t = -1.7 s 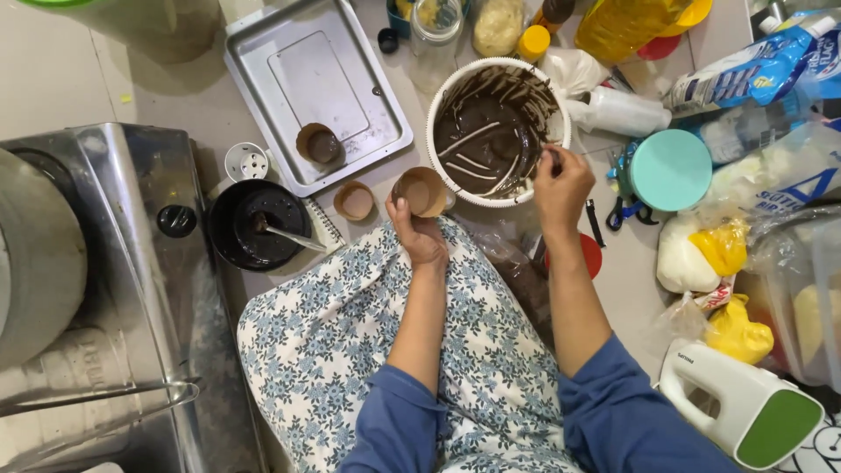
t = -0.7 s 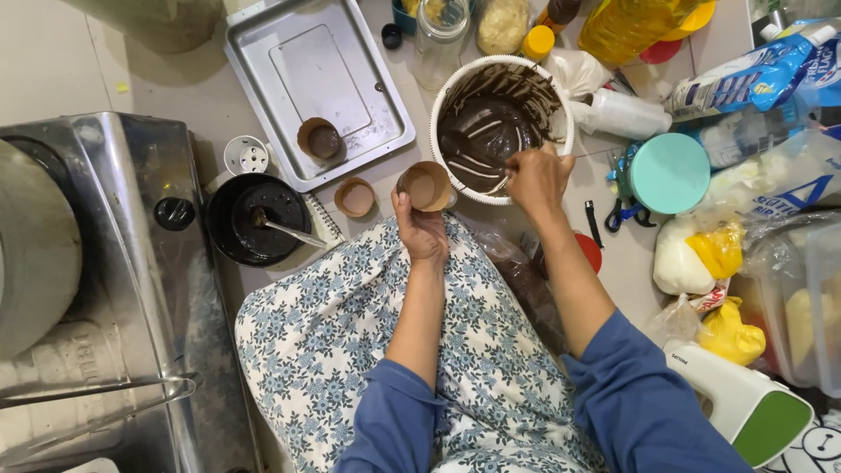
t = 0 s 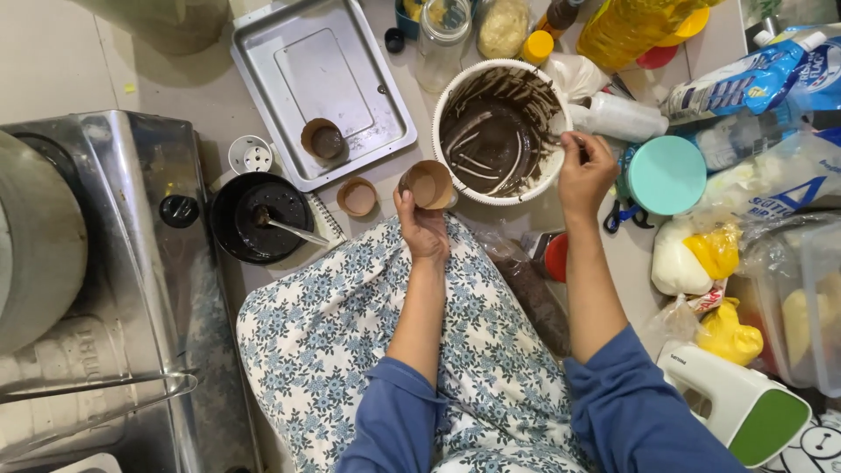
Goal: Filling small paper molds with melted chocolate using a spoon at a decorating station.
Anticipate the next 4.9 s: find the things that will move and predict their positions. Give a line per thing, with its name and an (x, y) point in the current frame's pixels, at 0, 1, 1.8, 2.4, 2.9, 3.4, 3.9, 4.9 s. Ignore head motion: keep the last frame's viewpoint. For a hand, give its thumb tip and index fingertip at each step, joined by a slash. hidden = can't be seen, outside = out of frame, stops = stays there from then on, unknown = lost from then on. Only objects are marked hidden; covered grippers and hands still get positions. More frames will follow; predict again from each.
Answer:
chocolate-coated metal spoon: (541, 146) (548, 153) (486, 186) (479, 209) (469, 227) (467, 227) (463, 226) (488, 187)
left hand: (404, 193)/(408, 180) (410, 194)/(412, 181) (410, 198)/(414, 181) (383, 195)/(405, 180) (389, 195)/(409, 182) (393, 197)/(406, 184) (399, 193)/(405, 180) (405, 191)/(405, 176)
right hand: (563, 134)/(563, 136) (567, 157)/(566, 155) (515, 203)/(510, 196) (532, 248)/(526, 244) (510, 262)/(504, 255) (508, 261)/(502, 257) (492, 255)/(485, 249) (550, 207)/(541, 204)

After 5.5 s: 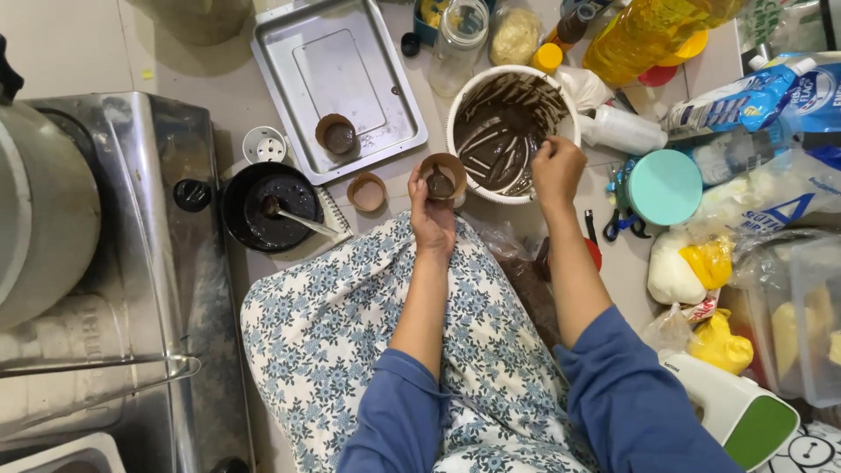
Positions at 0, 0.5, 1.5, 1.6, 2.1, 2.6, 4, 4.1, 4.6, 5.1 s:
chocolate-coated metal spoon: (536, 134) (513, 142) (489, 163) (501, 161) (490, 203) (479, 206) (471, 207) (473, 206) (475, 204) (473, 212)
left hand: (419, 184)/(420, 167) (419, 182)/(422, 165) (413, 184)/(415, 170) (411, 188)/(411, 173) (426, 192)/(417, 171) (428, 193)/(420, 170) (433, 190)/(425, 169) (433, 189)/(425, 169) (432, 190)/(423, 170) (429, 201)/(421, 170)
right hand: (547, 143)/(547, 139) (535, 161)/(521, 151) (521, 203)/(520, 194) (542, 196)/(541, 188) (524, 236)/(521, 231) (504, 237)/(496, 232) (498, 231)/(480, 227) (500, 231)/(480, 226) (504, 235)/(485, 227) (499, 238)/(482, 235)

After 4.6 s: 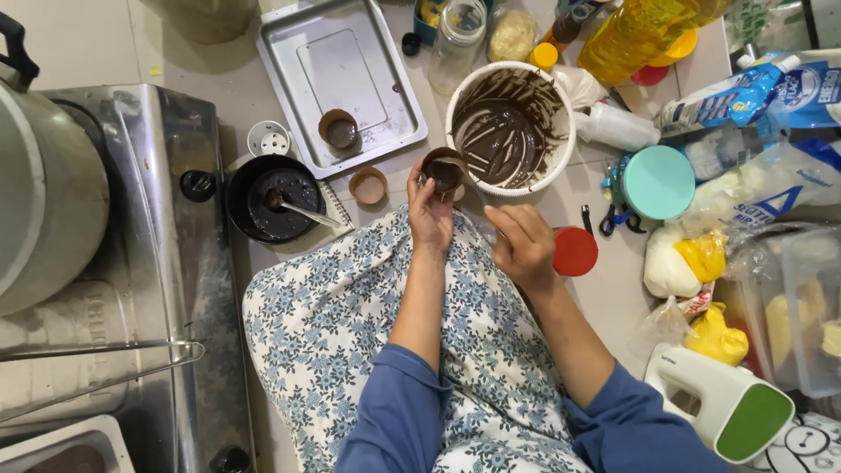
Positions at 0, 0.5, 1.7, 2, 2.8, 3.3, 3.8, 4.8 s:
chocolate-coated metal spoon: (473, 189) (471, 197) (544, 143) (522, 170) (493, 180) (469, 195) stops
right hand: (502, 219)/(483, 211) (497, 221)/(480, 219) (563, 150)/(561, 144) (543, 163)/(537, 161) (547, 198)/(539, 209) (491, 220)/(481, 216) (497, 226)/(485, 221) (495, 227)/(484, 221)

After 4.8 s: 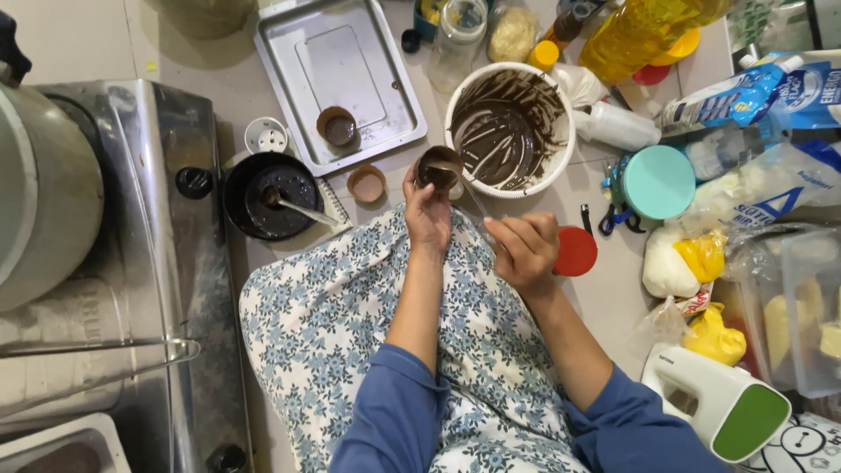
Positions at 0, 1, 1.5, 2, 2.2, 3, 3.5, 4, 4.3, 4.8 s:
brown paper cup mold: (439, 169) (436, 164) (432, 165) (413, 174) (390, 142) (371, 113) stops
brown paper cup mold: (367, 185) (367, 185) (367, 185) (367, 185) (367, 185) (386, 179) (416, 173) (453, 160) (444, 158) (442, 157)
chocolate-coated metal spoon: (472, 196) (528, 154) (531, 167) (531, 167) (531, 167) (531, 167) (531, 167) (527, 133) (517, 108) (518, 165)
white plastic tub of chocolate: (510, 130) (510, 130) (510, 130) (510, 130) (510, 130) (510, 130) (510, 130) (510, 130) (497, 119) (515, 127)
left hand: (434, 188)/(420, 167) (429, 180)/(420, 168) (422, 183)/(417, 174) (399, 188)/(394, 173) (377, 192)/(369, 182) (389, 196)/(340, 185) (424, 185)/(406, 184) (452, 172)/(452, 174) (444, 175)/(441, 167) (435, 174)/(448, 165)
right hand: (497, 229)/(486, 223) (573, 178)/(568, 173) (553, 181)/(593, 171) (404, 205)/(413, 145) (378, 169)/(395, 119) (404, 173)/(409, 169) (544, 172)/(574, 157) (536, 135)/(540, 126) (534, 122)/(521, 123) (536, 162)/(537, 164)

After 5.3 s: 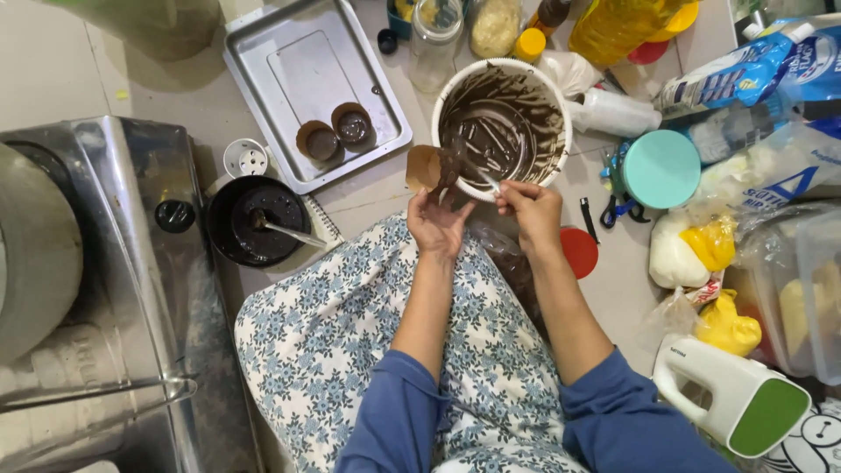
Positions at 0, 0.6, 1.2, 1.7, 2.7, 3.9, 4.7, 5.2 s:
brown paper cup mold: (430, 168) (429, 176) (426, 176) (430, 175) (430, 174) (435, 173) (430, 173) (383, 169)
chocolate-coated metal spoon: (484, 173) (521, 165) (457, 206) (456, 208) (457, 205) (537, 136) (520, 162) (491, 159)
left hand: (423, 191)/(433, 182) (429, 194)/(397, 174) (424, 198)/(398, 174) (429, 198)/(402, 173) (430, 196)/(403, 172) (420, 188)/(427, 179) (413, 186)/(418, 176) (378, 176)/(359, 193)
right hand: (502, 187)/(504, 181) (589, 195)/(572, 186) (473, 243)/(462, 239) (473, 241)/(462, 237) (471, 238)/(463, 233) (550, 145)/(550, 142) (535, 159)/(532, 155) (520, 164)/(520, 161)

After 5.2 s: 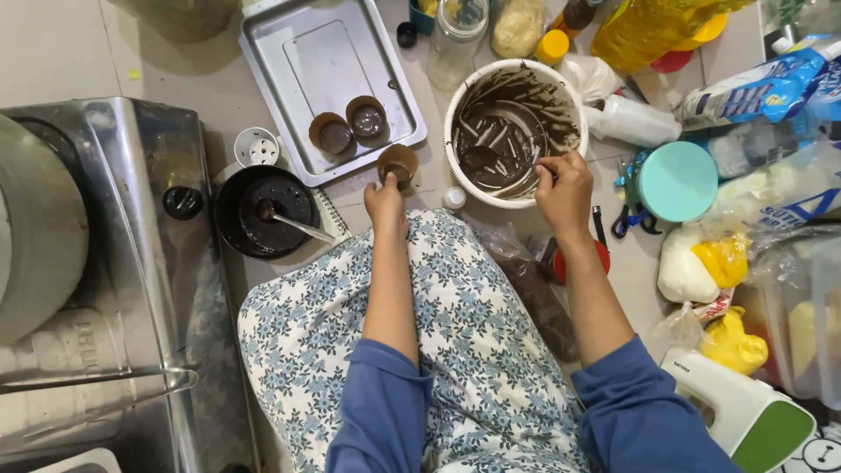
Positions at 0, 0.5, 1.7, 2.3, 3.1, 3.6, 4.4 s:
chocolate-coated metal spoon: (507, 162) (505, 154) (533, 174) (550, 180) (509, 187) (485, 159) (405, 181)
white plastic tub of chocolate: (516, 133) (519, 130) (538, 149) (535, 147) (527, 137) (508, 118) (508, 118)
left hand: (392, 173)/(371, 188) (468, 184)/(459, 179) (474, 191)/(469, 175) (472, 191)/(465, 176) (476, 191)/(467, 176) (425, 191)/(412, 183) (393, 187)/(388, 192)
right hand: (538, 169)/(539, 165) (526, 166)/(523, 157) (561, 174)/(551, 171) (569, 175)/(565, 172) (538, 201)/(527, 194) (547, 189)/(530, 183) (420, 204)/(412, 200)

